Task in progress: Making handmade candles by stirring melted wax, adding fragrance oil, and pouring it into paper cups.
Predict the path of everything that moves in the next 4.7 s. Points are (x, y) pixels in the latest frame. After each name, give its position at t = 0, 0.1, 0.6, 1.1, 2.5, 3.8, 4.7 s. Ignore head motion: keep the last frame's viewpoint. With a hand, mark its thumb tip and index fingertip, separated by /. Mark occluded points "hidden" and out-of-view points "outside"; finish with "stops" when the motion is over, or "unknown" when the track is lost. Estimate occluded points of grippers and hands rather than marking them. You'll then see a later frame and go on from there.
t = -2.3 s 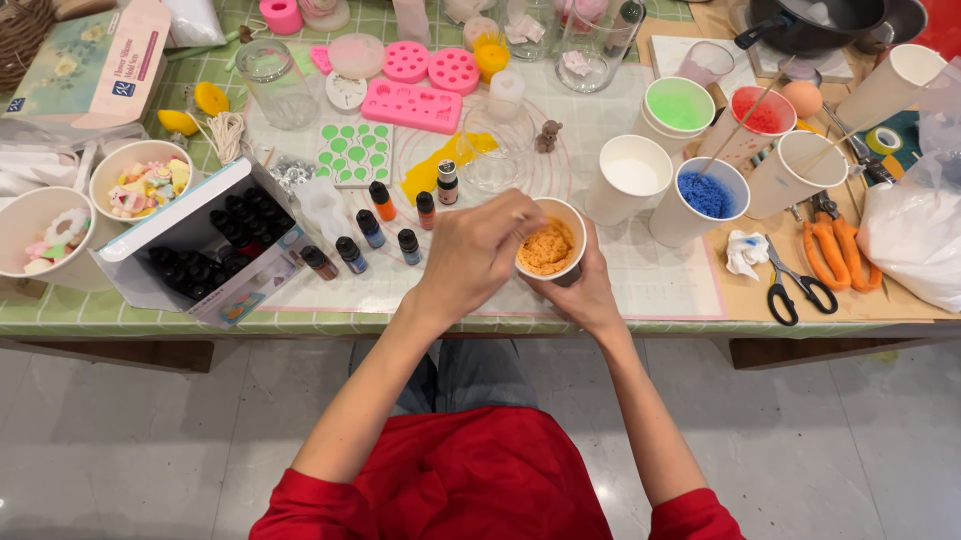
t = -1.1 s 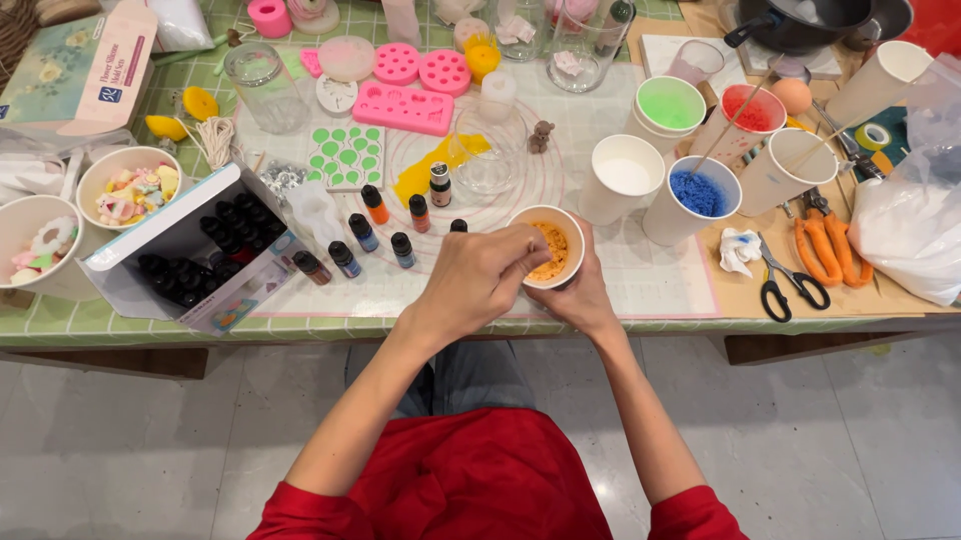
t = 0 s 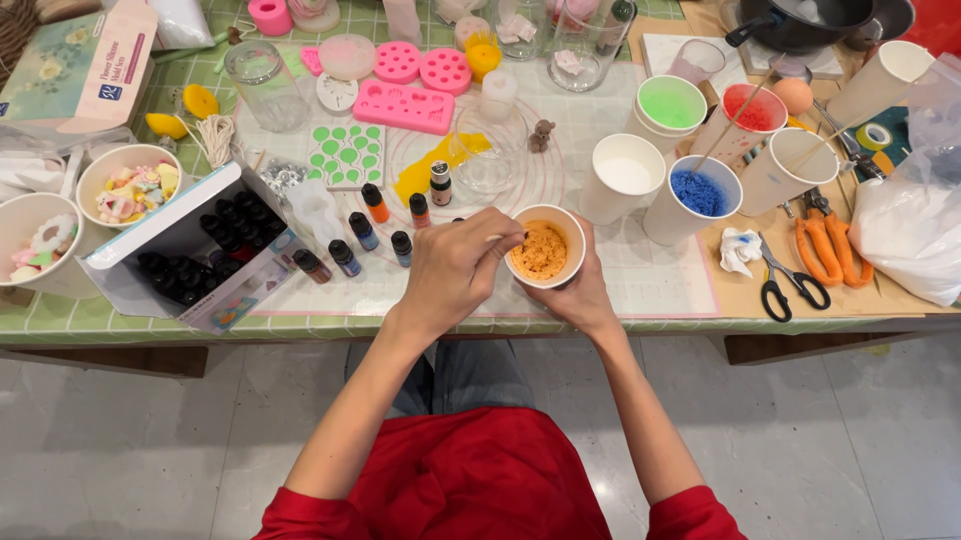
paper cup of orange wax: (545, 249) (546, 249) (545, 250) (543, 248) (549, 250) (615, 245) (761, 267)
wooden stirring stick: (510, 235) (499, 241) (504, 235) (493, 240) (511, 250) (599, 219) (822, 224)
left hand: (513, 235)/(514, 234) (516, 246)/(517, 247) (507, 236)/(508, 236) (503, 240)/(506, 243) (521, 250)/(523, 249) (608, 237)/(602, 237) (835, 232)/(806, 228)
right hand: (518, 277)/(555, 212) (518, 277)/(556, 212) (516, 277)/(555, 212) (515, 276)/(554, 212) (525, 265)/(567, 210) (573, 269)/(622, 217) (712, 277)/(762, 237)

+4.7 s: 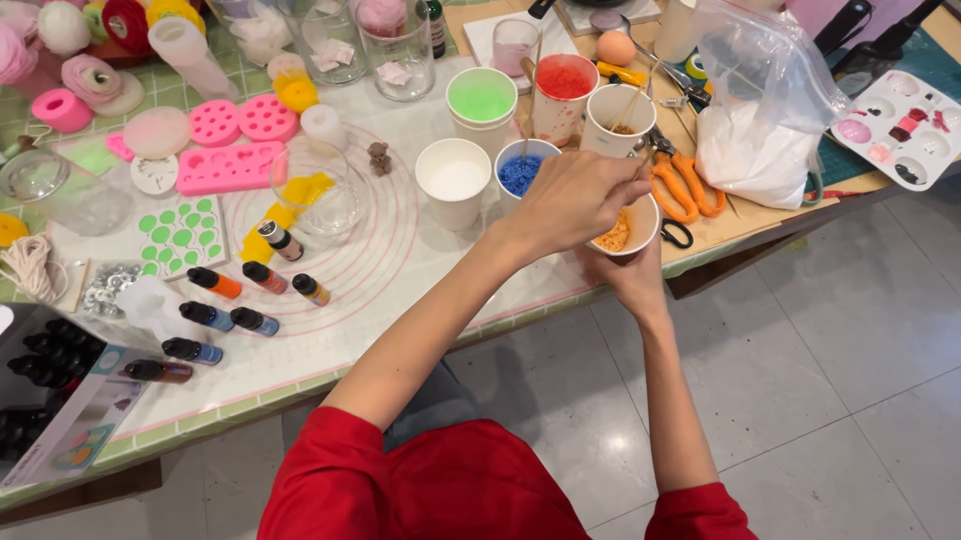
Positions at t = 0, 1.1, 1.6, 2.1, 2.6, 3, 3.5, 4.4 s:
paper cup of orange wax: (623, 226) (617, 225) (615, 232) (606, 220) (611, 221) (611, 223) (608, 227) (616, 208)
wooden stirring stick: (637, 180) hidden hidden (599, 188) (604, 186) hidden hidden (589, 144)
left hand: (647, 185)/(627, 186) (636, 180)/(628, 180) (635, 201)/(626, 193) (597, 203)/(592, 197) (606, 196)/(598, 194) (606, 202)/(606, 199) (612, 204)/(608, 200) (600, 181)/(593, 136)

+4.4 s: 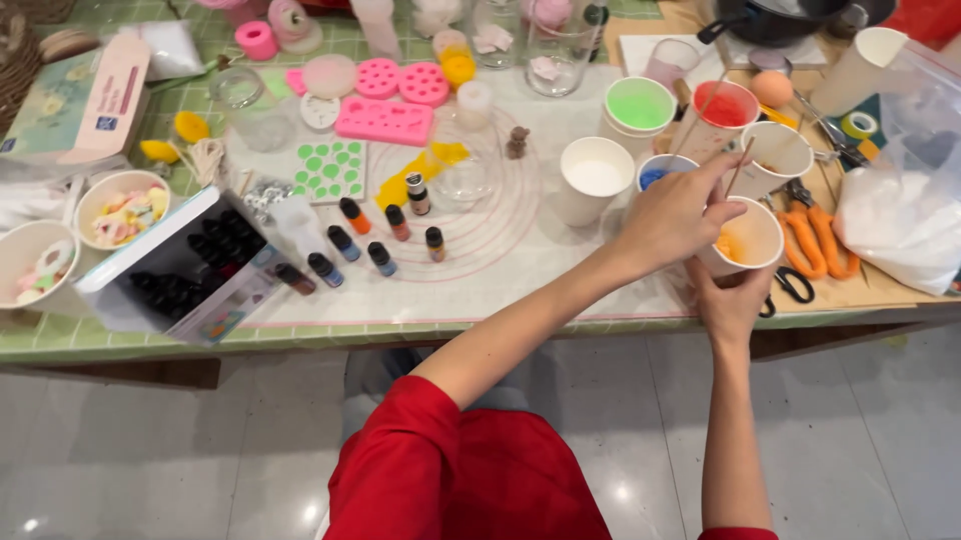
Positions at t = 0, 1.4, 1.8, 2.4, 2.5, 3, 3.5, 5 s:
paper cup of orange wax: (737, 240) hidden hidden hidden hidden hidden (715, 201) (715, 201)
wooden stirring stick: (737, 170) hidden hidden hidden hidden hidden hidden (712, 148)
white paper cup: hidden hidden outside outside outside outside outside (559, 220)
right hand: (687, 256)/(748, 227) outside outside (183, 7)/outside outside (162, 2)/outside outside (546, 257)/(578, 220)

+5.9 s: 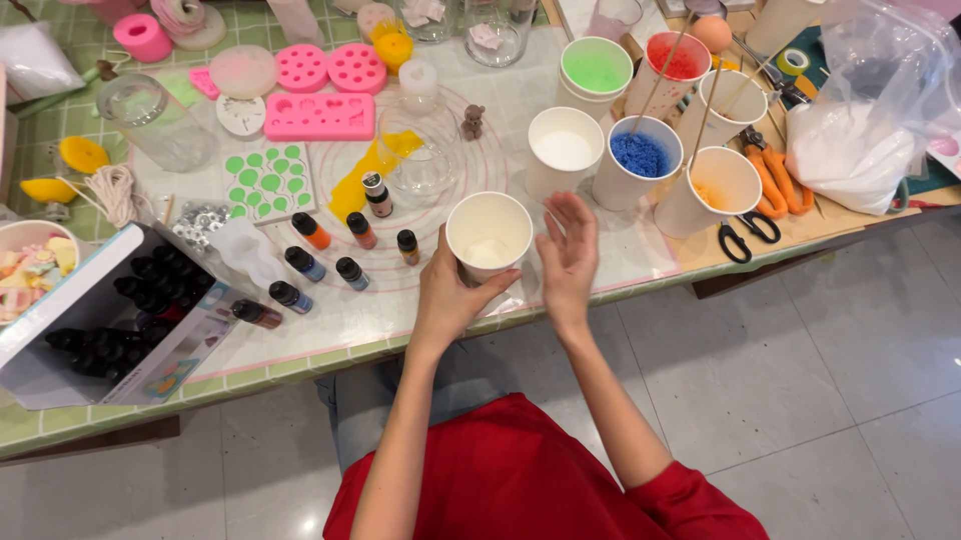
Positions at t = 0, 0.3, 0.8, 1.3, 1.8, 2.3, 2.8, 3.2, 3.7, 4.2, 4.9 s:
white paper cup: (488, 237) (506, 251) (507, 257) (488, 236) (496, 237) (491, 234) (495, 234) (496, 234) (499, 234) stops
paper cup of white wax: (562, 150) (562, 150) (562, 150) (562, 150) (560, 148) (541, 157) (533, 161) (525, 163) (521, 169) (519, 178) (519, 185)
left hand: (519, 272)/(474, 220) (512, 283)/(478, 216) (502, 287)/(489, 209) (512, 271)/(469, 216) (516, 279)/(474, 220) stops
right hand: (543, 245)/(565, 194) (484, 304)/(555, 192) (486, 294)/(543, 201) (535, 244)/(587, 183) (518, 186)/(585, 142) (505, 188)/(558, 147) (511, 192)/(547, 124) (514, 188)/(533, 117) (516, 186)/(526, 125) (518, 191)/(526, 138) (520, 196)/(528, 144)

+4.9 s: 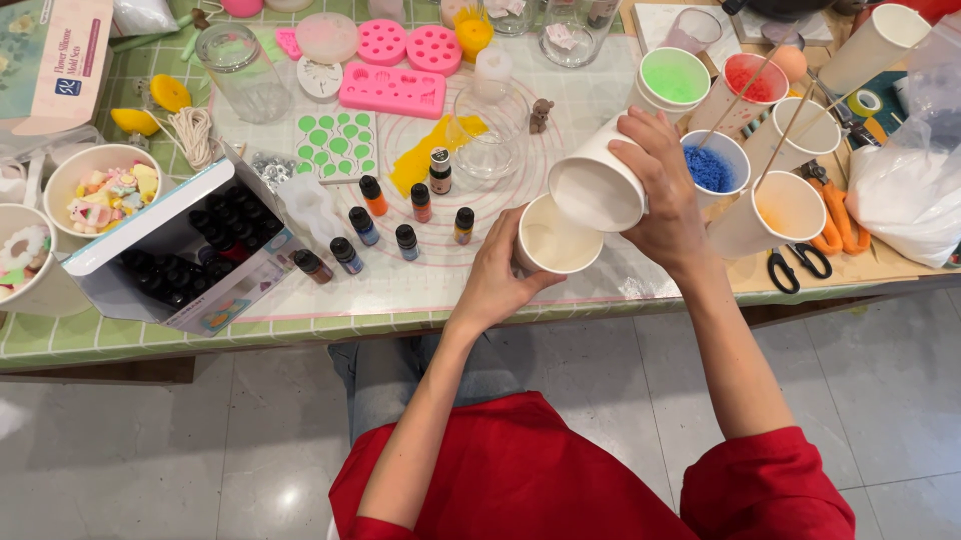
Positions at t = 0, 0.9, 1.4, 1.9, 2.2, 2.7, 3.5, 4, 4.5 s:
paper cup of white wax: (601, 181) (600, 183) (599, 182) (599, 183) (600, 184) (600, 184) (616, 156) stops

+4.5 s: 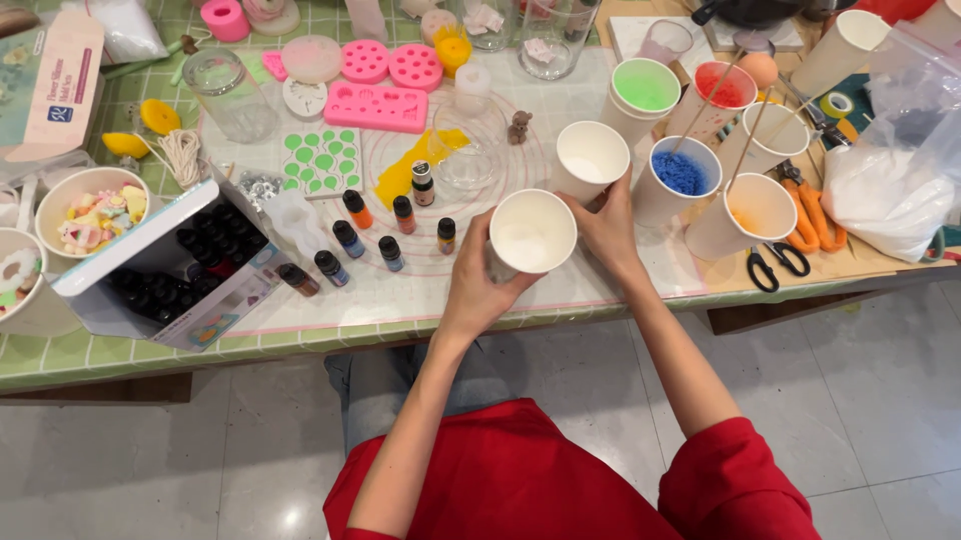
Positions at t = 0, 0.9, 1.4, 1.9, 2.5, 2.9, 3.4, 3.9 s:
white paper cup: (530, 235) (566, 129) (564, 127) (563, 122) (530, 223) stops
paper cup of white wax: (590, 160) (590, 179) (581, 182) (599, 177) (604, 174) (603, 165) (606, 150) (611, 150)
left hand: (543, 273)/(510, 210) (530, 155)/(554, 79) (518, 137)/(563, 77) (563, 179)/(530, 101) (544, 262)/(506, 205) (545, 267)/(488, 196) (556, 256)/(480, 166) (554, 263)/(484, 174)
right hand: (557, 195)/(603, 150) (561, 210)/(597, 163) (554, 217)/(587, 160) (560, 210)/(596, 165) (567, 202)/(611, 162) (568, 201)/(614, 158) (585, 193)/(638, 152) (576, 189)/(638, 144)

